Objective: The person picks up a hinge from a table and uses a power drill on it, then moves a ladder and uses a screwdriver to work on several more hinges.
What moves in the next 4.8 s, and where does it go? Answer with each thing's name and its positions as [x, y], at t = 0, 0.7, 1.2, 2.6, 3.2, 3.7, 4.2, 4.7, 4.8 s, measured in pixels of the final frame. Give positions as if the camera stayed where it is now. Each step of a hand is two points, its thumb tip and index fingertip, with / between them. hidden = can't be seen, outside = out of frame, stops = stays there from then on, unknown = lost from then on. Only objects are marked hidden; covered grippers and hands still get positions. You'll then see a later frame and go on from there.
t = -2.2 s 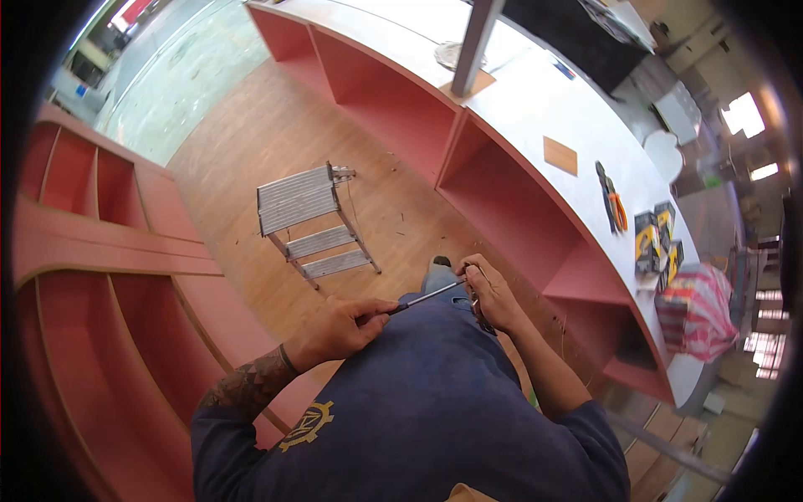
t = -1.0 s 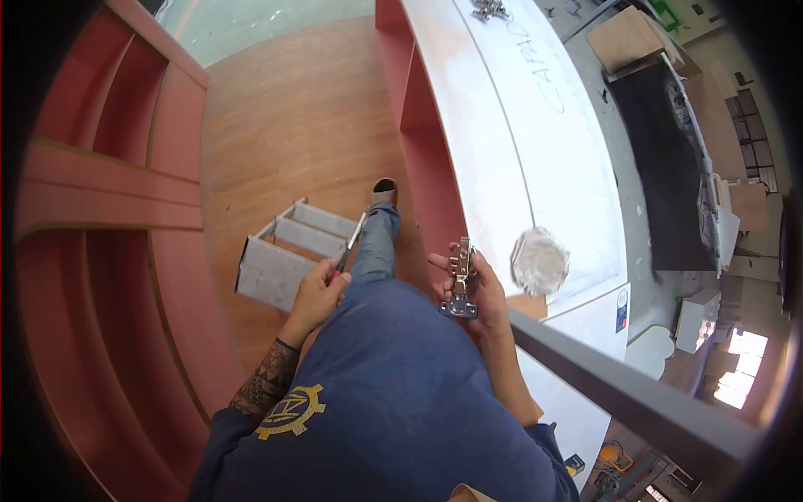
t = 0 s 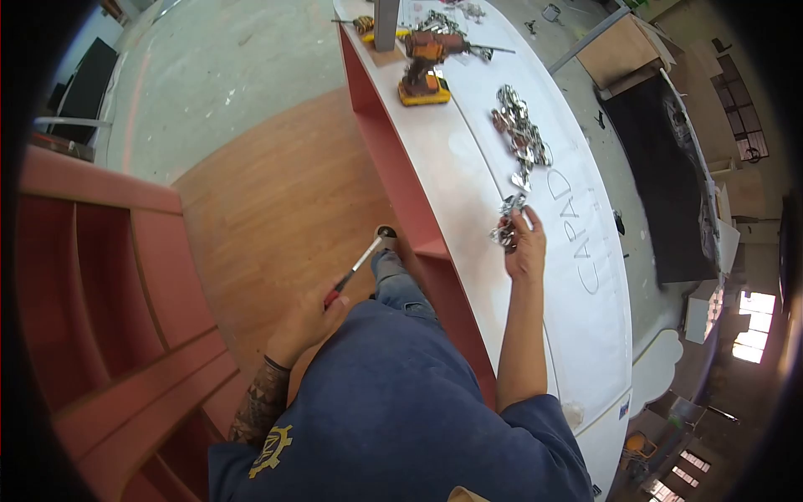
red-handled screwdriver: [350, 272] [292, 139] [279, 79] [424, 45] [386, 14] [360, 10] [339, 25] stops
metal cabinet hinge: hidden hidden [461, 75] [458, 117] [432, 85] [414, 72] [389, 85] [397, 90] [395, 90]
left hand: [345, 301]/[342, 279] [284, 145]/[287, 143] [270, 88]/[276, 84] [388, 38]/[411, 36] [350, 14]/[369, 10] [328, 12]/[350, 6] [311, 24]/[327, 26] stops
right hand: [515, 211]/[524, 206] [441, 67]/[452, 63] [458, 74]/[467, 78] [481, 102]/[460, 96] [454, 72]/[437, 68] [433, 56]/[419, 57] [403, 69]/[392, 72] [415, 70]/[401, 76] [416, 70]/[399, 75]

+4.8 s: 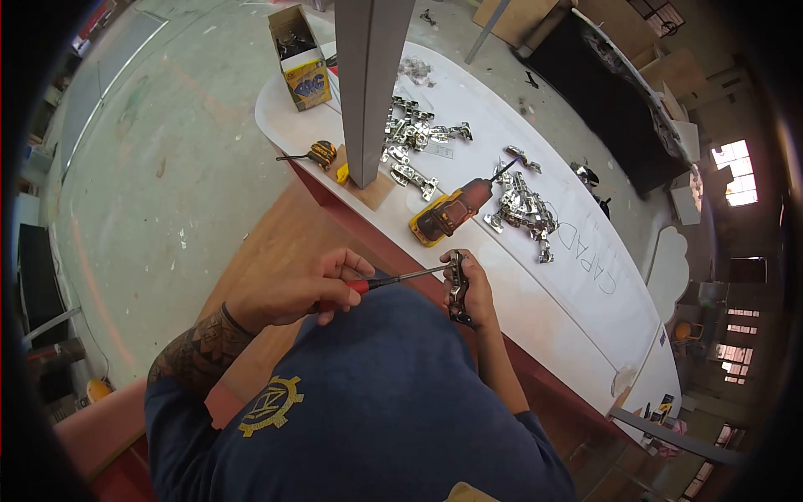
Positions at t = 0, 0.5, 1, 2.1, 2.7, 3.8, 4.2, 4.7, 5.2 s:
red-handled screwdriver: [385, 281] [397, 287] [380, 293] [384, 273] [367, 283] [349, 272] [352, 269] [392, 239] [402, 303]
metal cabinet hinge: [458, 289] [456, 298] [447, 300] [468, 283] [426, 316] hidden hidden hidden hidden
metal cabinet hinge: [452, 132] [452, 132] [452, 132] [452, 132] [452, 132] [440, 133] [521, 164] [557, 252] [486, 288]
left hand: [357, 288]/[371, 275] [354, 306]/[381, 288] [347, 312]/[368, 289] [348, 266]/[365, 254] [329, 283]/[350, 273] [343, 307]/[338, 293] [347, 300]/[343, 284] [373, 271]/[376, 247] [371, 330]/[389, 303]
right hand: [467, 258]/[445, 260] [464, 269]/[448, 272] [452, 272]/[439, 274] [480, 252]/[468, 258] [430, 285]/[420, 297] [453, 139]/[453, 124] [520, 169]/[517, 171] [573, 254]/[562, 239] [504, 276]/[481, 261]

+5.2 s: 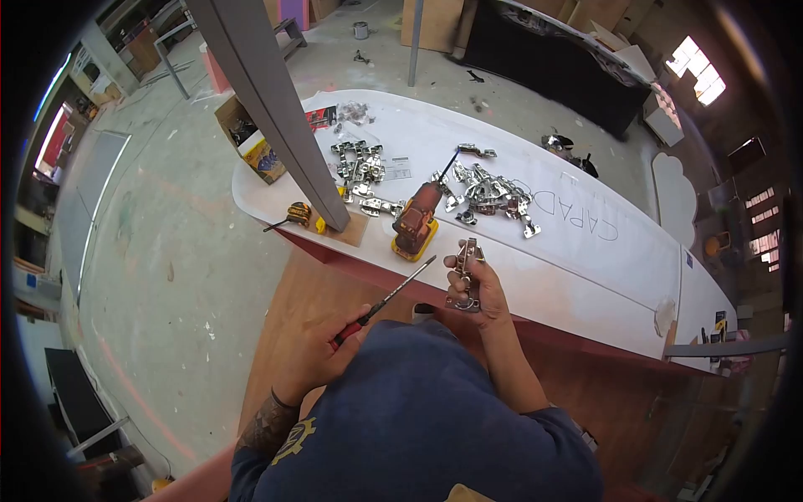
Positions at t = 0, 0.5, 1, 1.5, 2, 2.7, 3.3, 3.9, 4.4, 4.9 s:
red-handled screwdriver: [378, 306] [380, 319] [382, 306] [377, 302] [366, 302] [373, 300] [371, 322] [350, 327] stops
metal cabinet hinge: [467, 275] [450, 294] [447, 294] [443, 290] [443, 279] [442, 288] [428, 315] [423, 309] [430, 301] [431, 306]
left hand: [359, 337]/[367, 309] [357, 344]/[370, 322] [352, 334]/[369, 314] [353, 331]/[369, 311] [344, 312]/[360, 305] [350, 330]/[360, 305] [347, 348]/[361, 321] [335, 346]/[345, 322] [325, 322]/[349, 310] [336, 335]/[351, 316]
right hand: [477, 257]/[452, 252] [460, 264]/[435, 272] [452, 265]/[433, 271] [443, 264]/[424, 270] [441, 249]/[421, 248] [440, 258]/[422, 256] [423, 282]/[411, 280] [419, 275]/[404, 271] [429, 267]/[413, 262] [432, 272]/[415, 269]

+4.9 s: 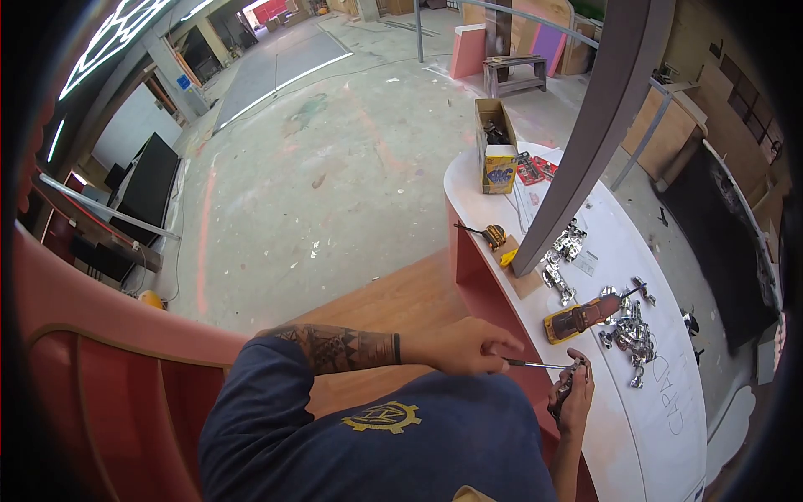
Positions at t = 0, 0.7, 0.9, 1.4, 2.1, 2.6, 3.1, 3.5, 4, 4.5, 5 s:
red-handled screwdriver: [517, 363] [534, 366] [521, 346] [487, 346] [467, 358] [501, 322] [541, 340] [537, 347] [521, 350] [520, 351] [486, 366]
metal cabinet hinge: [563, 388] [565, 389] [596, 383] [624, 297] hidden hidden hidden hidden hidden hidden hidden
metal cabinet hinge: [558, 284] [558, 284] [558, 284] [558, 284] [588, 282] [632, 358] [610, 386] [574, 378] [561, 382] [555, 387] [540, 391]
left hand: [502, 361]/[519, 354] [510, 372]/[529, 363] [502, 361]/[516, 349] [477, 364]/[484, 347] [463, 376]/[465, 355] [489, 342]/[495, 313] [513, 354]/[531, 332] [507, 354]/[524, 343] [494, 355]/[512, 347] [486, 357]/[511, 352] [467, 363]/[478, 361]
right hand: [584, 364]/[570, 353] [580, 368]/[568, 360] [604, 370]/[605, 367] [626, 302]/[640, 289] [586, 291]/[594, 290] [643, 366]/[637, 354] [630, 382]/[625, 363] [592, 366]/[582, 346] [579, 366]/[566, 352] [566, 372]/[564, 357] [554, 363]/[544, 367]

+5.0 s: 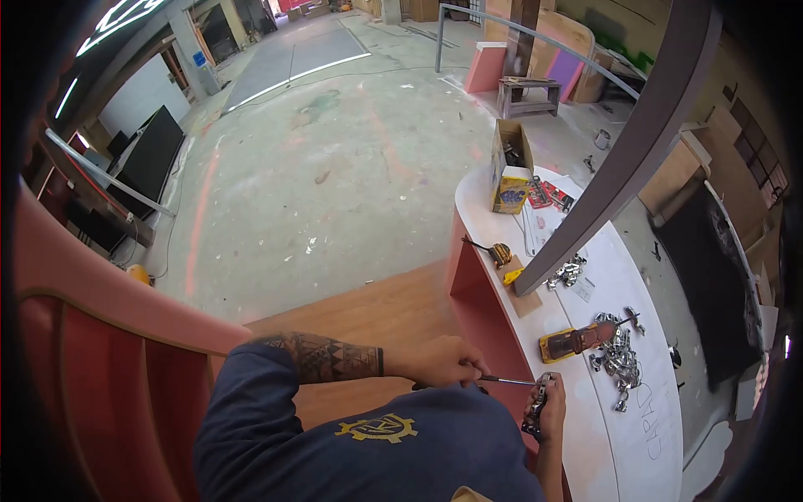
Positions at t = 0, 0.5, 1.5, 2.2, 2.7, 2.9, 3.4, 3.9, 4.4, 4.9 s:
red-handled screwdriver: [492, 378] [491, 369] [500, 376] [499, 371] [501, 376] [505, 372] [504, 385] [508, 390] [509, 385] [515, 386]
metal cabinet hinge: [537, 405] [550, 384] [550, 394] [547, 388] [537, 401] [552, 395] [539, 412] stops
left hand: [475, 374]/[484, 373] [470, 364]/[483, 364] [469, 383]/[491, 370] [482, 365]/[499, 347] [463, 381]/[487, 373] [487, 371]/[499, 356] [473, 390]/[491, 380] [484, 387]/[501, 379] [485, 386]/[498, 378] [494, 387]/[507, 379]
right hand: [551, 380]/[541, 383] [571, 359]/[545, 357] [570, 371]/[545, 360] [569, 358]/[552, 348] [556, 366]/[540, 359] [574, 365]/[559, 354] [563, 379]/[547, 370] [570, 386]/[554, 375] [573, 384]/[555, 373] [564, 387]/[554, 376]

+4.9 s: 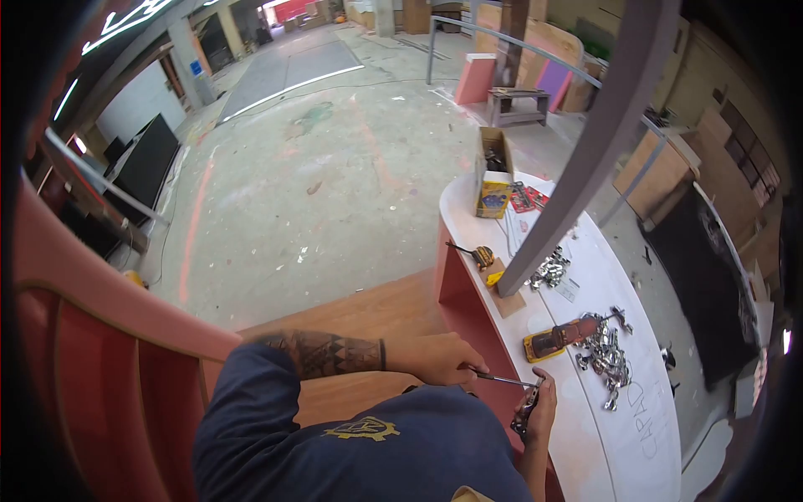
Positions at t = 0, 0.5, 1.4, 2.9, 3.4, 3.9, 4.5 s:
red-handled screwdriver: [493, 378] [466, 352] [451, 369] [468, 359] [403, 330] [390, 353] [388, 352]
metal cabinet hinge: [526, 409] [592, 407] hidden hidden hidden hidden hidden
metal cabinet hinge: hidden hidden [560, 268] [511, 418] [472, 374] [448, 325] [449, 338]
left hand: [472, 378]/[486, 371] [452, 361]/[456, 352] [442, 387]/[443, 373] [457, 372]/[466, 357] [393, 355]/[403, 333] [366, 377]/[379, 354] [366, 372]/[379, 351]
right hand: [546, 380]/[536, 370] [610, 398]/[603, 395] [553, 291]/[559, 265] [552, 396]/[533, 412] [489, 359]/[474, 351] [464, 303]/[446, 292] [457, 313]/[442, 316]

